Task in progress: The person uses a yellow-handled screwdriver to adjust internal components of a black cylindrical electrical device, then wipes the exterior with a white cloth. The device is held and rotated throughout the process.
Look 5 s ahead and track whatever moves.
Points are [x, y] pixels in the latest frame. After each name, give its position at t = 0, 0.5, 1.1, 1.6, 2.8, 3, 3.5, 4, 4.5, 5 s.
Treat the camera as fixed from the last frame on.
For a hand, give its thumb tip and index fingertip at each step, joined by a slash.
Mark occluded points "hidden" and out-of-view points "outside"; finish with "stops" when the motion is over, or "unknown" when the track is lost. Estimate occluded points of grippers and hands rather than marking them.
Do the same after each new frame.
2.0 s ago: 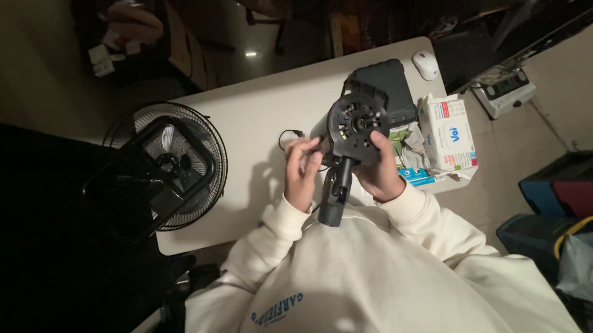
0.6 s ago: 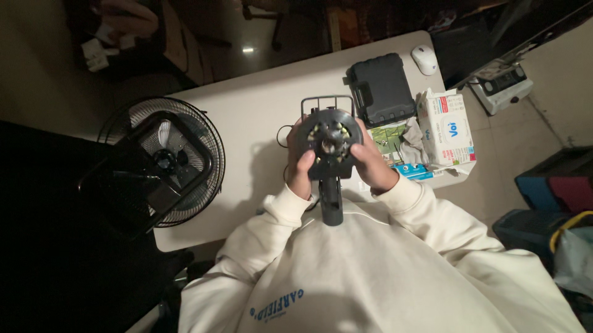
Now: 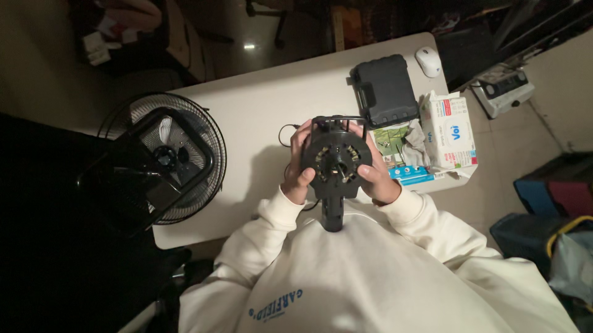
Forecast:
black fan motor housing: [335, 160] [336, 162] [337, 161] [339, 153] [315, 149] [318, 150] [320, 151] [332, 155] [336, 161] [337, 160]
left hand: [310, 171]/[315, 125] [316, 173]/[312, 130] [318, 166]/[314, 128] [316, 156]/[317, 119] [297, 150]/[291, 124] [299, 153]/[291, 125] [299, 155]/[291, 128] [310, 158]/[306, 128] [317, 168]/[310, 124] [315, 166]/[314, 130]
right hand: [363, 168]/[346, 125] [362, 171]/[345, 129] [365, 162]/[349, 126] [363, 155]/[351, 121] [381, 138]/[384, 134] [380, 137]/[381, 130] [382, 132]/[385, 128] [384, 138]/[392, 136] [370, 157]/[378, 155] [366, 164]/[371, 159]

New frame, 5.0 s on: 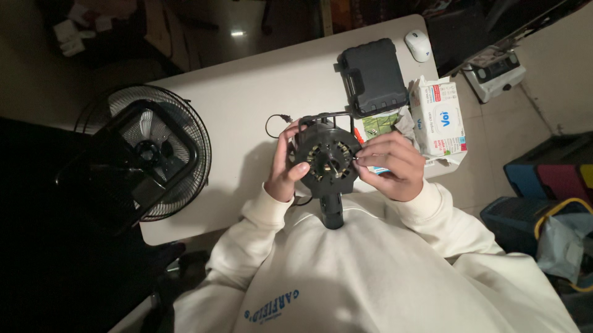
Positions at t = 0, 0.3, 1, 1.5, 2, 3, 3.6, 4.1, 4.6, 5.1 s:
black fan motor housing: [328, 159] [328, 158] [329, 159] [332, 160] [333, 159] [336, 160] [338, 159] [340, 157] [342, 150] [342, 151]
left hand: [305, 166]/[303, 127] [302, 164]/[304, 125] [306, 165]/[304, 120] [309, 167]/[307, 117] [310, 166]/[307, 116] [315, 166]/[315, 118] [317, 165]/[315, 117] [315, 160]/[317, 122] [317, 149]/[322, 117] [317, 148]/[322, 119]

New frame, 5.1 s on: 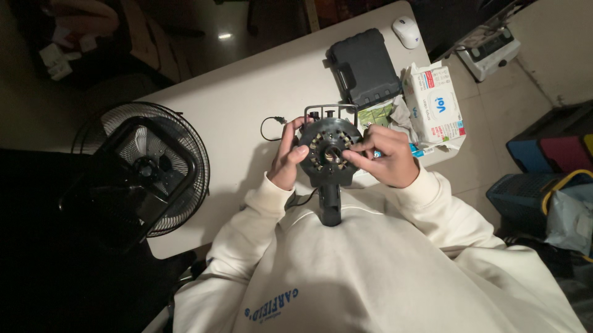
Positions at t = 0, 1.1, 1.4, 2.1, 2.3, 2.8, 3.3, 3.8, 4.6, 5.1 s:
black fan motor housing: [330, 151] [332, 154] [331, 154] [321, 155] [309, 157] [304, 163] [314, 164] [314, 162] [319, 163] [321, 161]
yellow-handled screwdriver: hidden hidden hidden [360, 153] [349, 149] [390, 139] [380, 184] [375, 184] [358, 177] [359, 174]
small metal screw: [347, 149] [350, 156] [350, 156] [338, 156] [325, 156] [325, 162] [334, 165] [334, 163] hidden hidden
left hand: [303, 151]/[308, 120] [306, 156]/[308, 123] [306, 155]/[308, 123] [294, 157]/[299, 125] [281, 158]/[289, 126] [277, 173]/[277, 131] [286, 174]/[280, 125] [288, 171]/[281, 124] [296, 170]/[287, 125] [298, 168]/[288, 124]
right hand: [347, 156]/[355, 149] [358, 161]/[357, 156] [351, 160]/[361, 156] [360, 138]/[358, 132] [352, 158]/[349, 145] [393, 139]/[392, 130] [380, 190]/[386, 174] [374, 191]/[379, 174] [380, 201]/[365, 186] [370, 196]/[369, 181]

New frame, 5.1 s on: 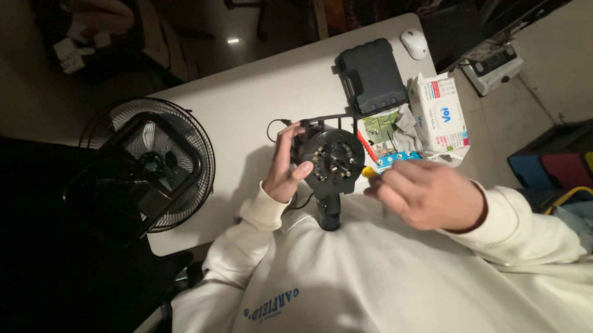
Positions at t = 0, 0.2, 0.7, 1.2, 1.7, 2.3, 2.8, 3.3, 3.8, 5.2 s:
yellow-handled screwdriver: [371, 173] [368, 170] [371, 158] [369, 160] [370, 162] [373, 157] stops
right hand: [381, 195]/[380, 180] [391, 196]/[382, 181] [381, 173]/[388, 160] [381, 174]/[386, 164] [376, 174]/[382, 162] [380, 174]/[381, 159] [378, 170]/[382, 158] [377, 178]/[374, 160] [379, 172]/[384, 157] [391, 173]/[386, 162]

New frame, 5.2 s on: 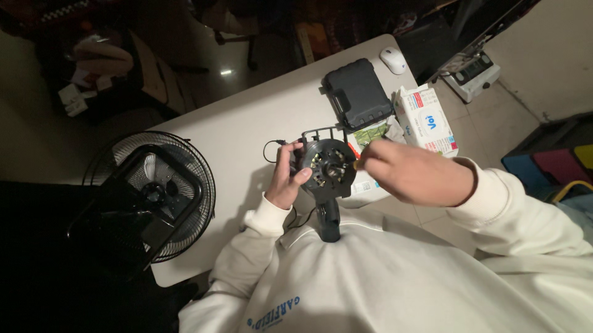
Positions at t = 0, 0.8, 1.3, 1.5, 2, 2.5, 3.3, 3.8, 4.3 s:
yellow-handled screwdriver: [358, 166] [360, 168] [359, 170] [361, 170] [352, 168] [345, 168] [381, 113] [354, 149] [357, 149]
left hand: [308, 172]/[301, 146] [308, 172]/[301, 148] [310, 171]/[303, 148] [311, 172]/[301, 148] [311, 172]/[299, 148] [309, 171]/[301, 148] [298, 168]/[299, 142] [296, 167]/[295, 139] [303, 164]/[300, 137]
right hand: [378, 180]/[373, 169] [382, 178]/[382, 165] [390, 176]/[382, 165] [381, 177]/[384, 164] [387, 174]/[379, 163] [389, 180]/[374, 166] [390, 132]/[383, 117] [348, 164]/[347, 159] [372, 138]/[373, 130]

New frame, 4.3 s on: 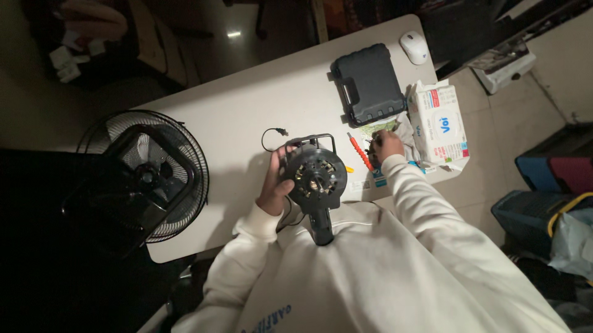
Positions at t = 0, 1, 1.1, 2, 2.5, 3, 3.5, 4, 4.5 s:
black fan motor housing: [314, 176] [314, 185] [316, 188] [315, 185] [315, 192] [312, 192] [313, 190] [316, 188] [311, 183]
small metal screw: hidden [367, 131] [353, 146] [316, 181] [312, 181] [313, 183] [313, 182] [312, 181] [309, 164]
left hand: [290, 184]/[293, 146] [287, 192]/[288, 148] [290, 194]/[289, 150] [294, 184]/[287, 153] [291, 194]/[287, 152] [289, 197]/[286, 153] [288, 194]/[288, 152] [292, 190]/[290, 150] [284, 186]/[288, 154]
right hand: [373, 140]/[375, 131] [369, 132]/[369, 129] [358, 146]/[358, 142] [325, 184]/[320, 179] [318, 186]/[318, 180] [319, 186]/[319, 181] [330, 188]/[318, 185] [325, 185]/[318, 181] [354, 134]/[351, 128]

